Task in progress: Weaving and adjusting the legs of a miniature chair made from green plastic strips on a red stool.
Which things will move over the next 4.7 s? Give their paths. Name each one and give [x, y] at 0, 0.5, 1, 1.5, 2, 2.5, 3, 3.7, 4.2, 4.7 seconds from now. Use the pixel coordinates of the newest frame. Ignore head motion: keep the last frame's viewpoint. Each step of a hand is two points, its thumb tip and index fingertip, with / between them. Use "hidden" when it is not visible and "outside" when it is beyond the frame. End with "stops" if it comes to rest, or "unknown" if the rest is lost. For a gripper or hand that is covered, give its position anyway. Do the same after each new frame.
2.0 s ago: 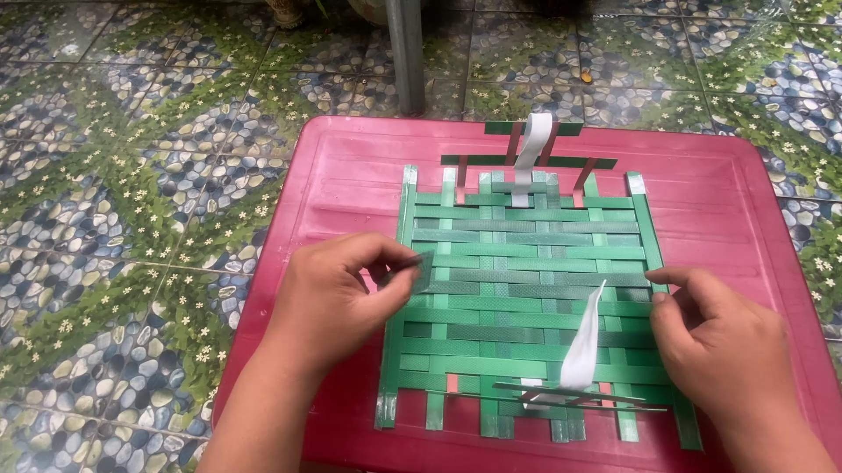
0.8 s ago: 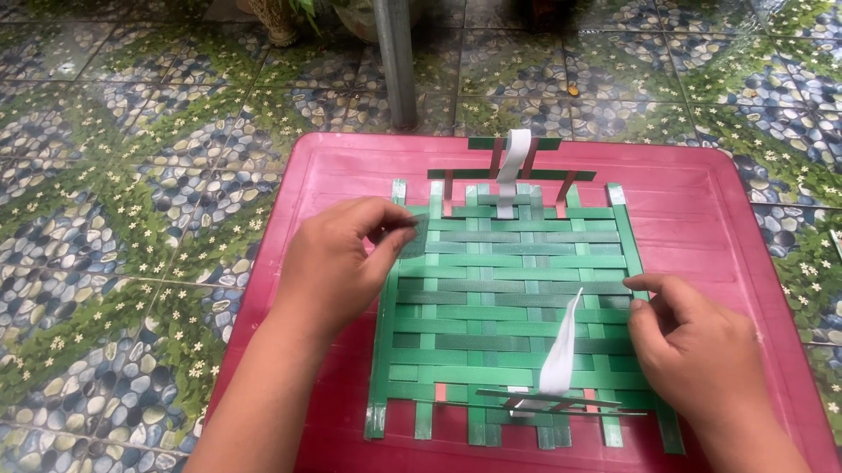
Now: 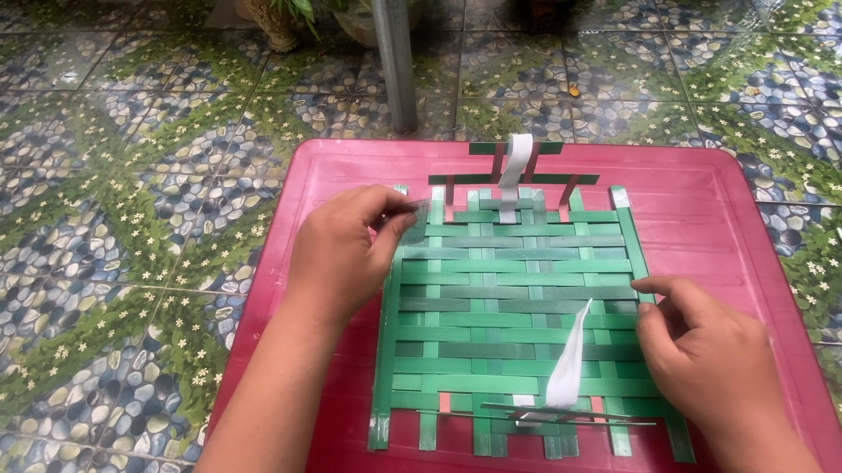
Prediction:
small translucent plastic piece: [413, 222] [419, 207] [416, 203] [391, 209] [417, 201] [420, 203] [422, 206] hidden hidden hidden
left hand: [409, 218]/[408, 214] [409, 206]/[410, 197] [408, 201]/[407, 194] [381, 198]/[383, 194] [401, 196]/[409, 189] [404, 201]/[414, 193] [401, 203]/[412, 194] [335, 265]/[354, 251] [364, 260]/[376, 249] [366, 258]/[377, 249]
right hand: [656, 313]/[641, 293] [657, 313]/[643, 292] [661, 313]/[646, 290] [658, 313]/[644, 290] [658, 313]/[644, 290] [661, 312]/[646, 289] [647, 303]/[635, 283] [650, 298]/[635, 278] [675, 301]/[657, 276] [677, 302]/[661, 276]

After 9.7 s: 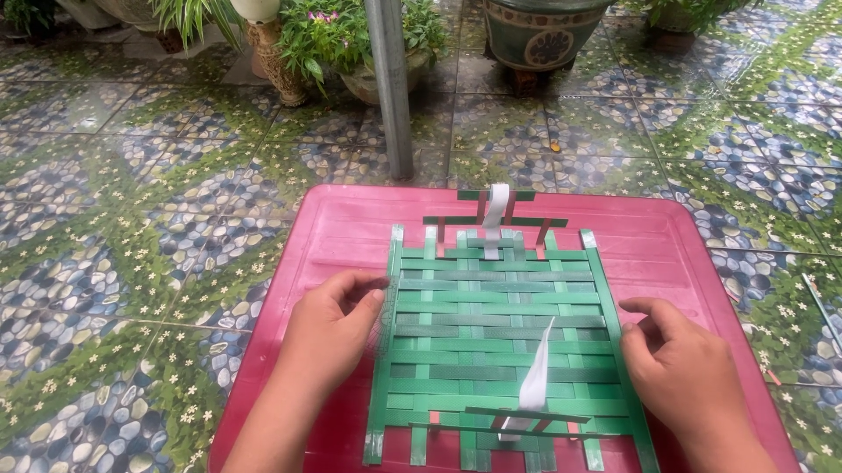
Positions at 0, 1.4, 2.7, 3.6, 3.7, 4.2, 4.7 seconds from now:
green woven miniature chair: [501, 346] [501, 346] [501, 346] [501, 346] [501, 346] [503, 344] [518, 332]
left hand: [377, 295]/[387, 284] [378, 296]/[388, 283] [374, 298]/[387, 286] [339, 308]/[343, 285] [344, 306]/[342, 288] [386, 313]/[383, 301] [398, 304]/[410, 303]
right hand: [637, 333]/[622, 312] [637, 333]/[624, 311] [636, 333]/[622, 312] [640, 334]/[627, 314] [641, 334]/[628, 314] [642, 337]/[625, 328] [639, 325]/[627, 332]

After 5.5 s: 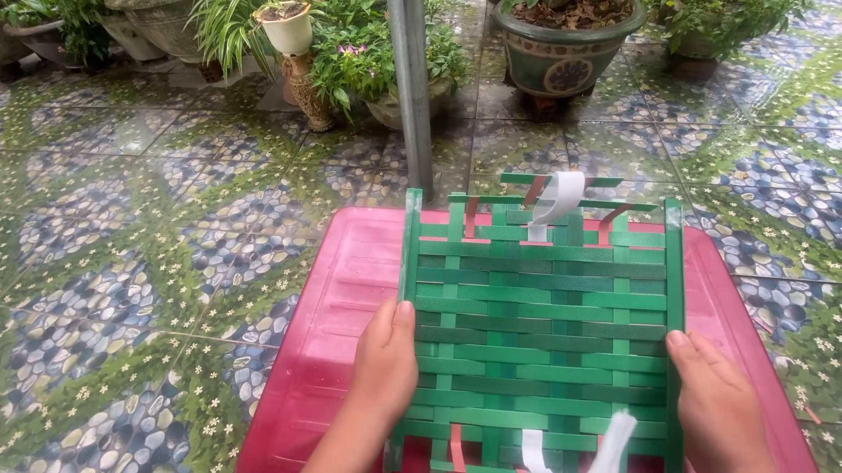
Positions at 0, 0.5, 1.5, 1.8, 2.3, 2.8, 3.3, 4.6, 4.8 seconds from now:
green woven miniature chair: [541, 336] [544, 337] [546, 330] [543, 334] [543, 334] [541, 336] [555, 323] [564, 316] [563, 299]
left hand: [404, 303]/[416, 329] [411, 304]/[400, 295] [401, 302]/[414, 321] [414, 309]/[407, 328] [404, 305]/[403, 336] [406, 305]/[406, 338] [401, 307]/[421, 287] [407, 328]/[423, 281] [405, 310]/[416, 271]
right hand: [669, 339]/[681, 337] [672, 339]/[683, 335] [682, 336]/[657, 317] [679, 335]/[655, 319] [677, 335]/[657, 323] [679, 335]/[652, 318] [721, 338]/[697, 294] [719, 338]/[700, 276] [728, 366]/[729, 399]

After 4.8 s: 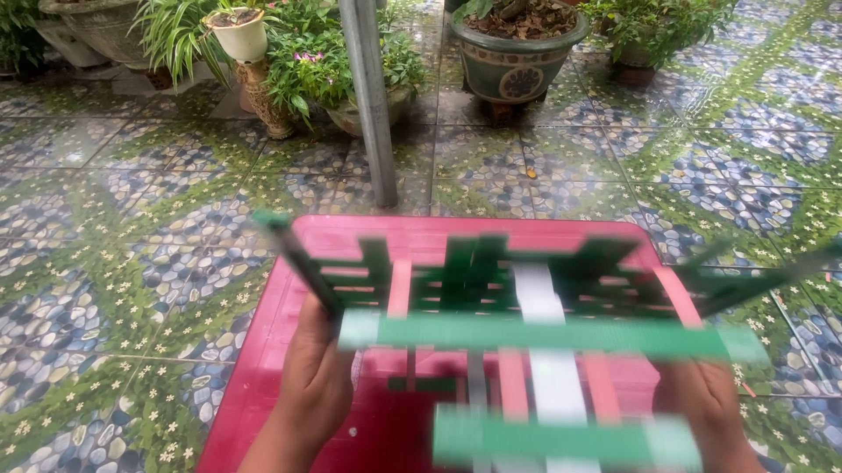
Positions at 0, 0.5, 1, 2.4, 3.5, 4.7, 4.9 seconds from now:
green woven miniature chair: [510, 296] [512, 314] [513, 298] [496, 345] [496, 347] [503, 350] [507, 347]
left hand: [357, 315]/[367, 275] [369, 323]/[343, 250] [345, 311]/[341, 254] [362, 310]/[373, 297] [364, 308]/[390, 299] [362, 308]/[393, 302] [363, 309]/[396, 303]
right hand: [657, 348]/[658, 378] [668, 335]/[681, 263] [688, 331]/[719, 253] [643, 318]/[636, 308] [663, 310]/[623, 281] [645, 344]/[638, 319] [645, 337]/[639, 317]

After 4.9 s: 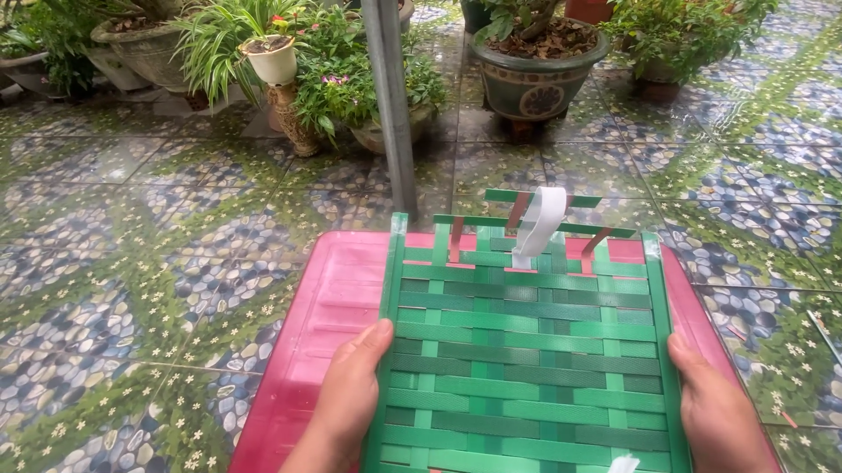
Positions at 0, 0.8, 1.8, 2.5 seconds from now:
left hand: [389, 324]/[420, 318] [388, 320]/[400, 323] [393, 322]/[419, 320] [396, 323]/[421, 323]
right hand: [673, 359]/[667, 338] [681, 345]/[666, 328] [679, 334]/[645, 312] [670, 336]/[632, 322]

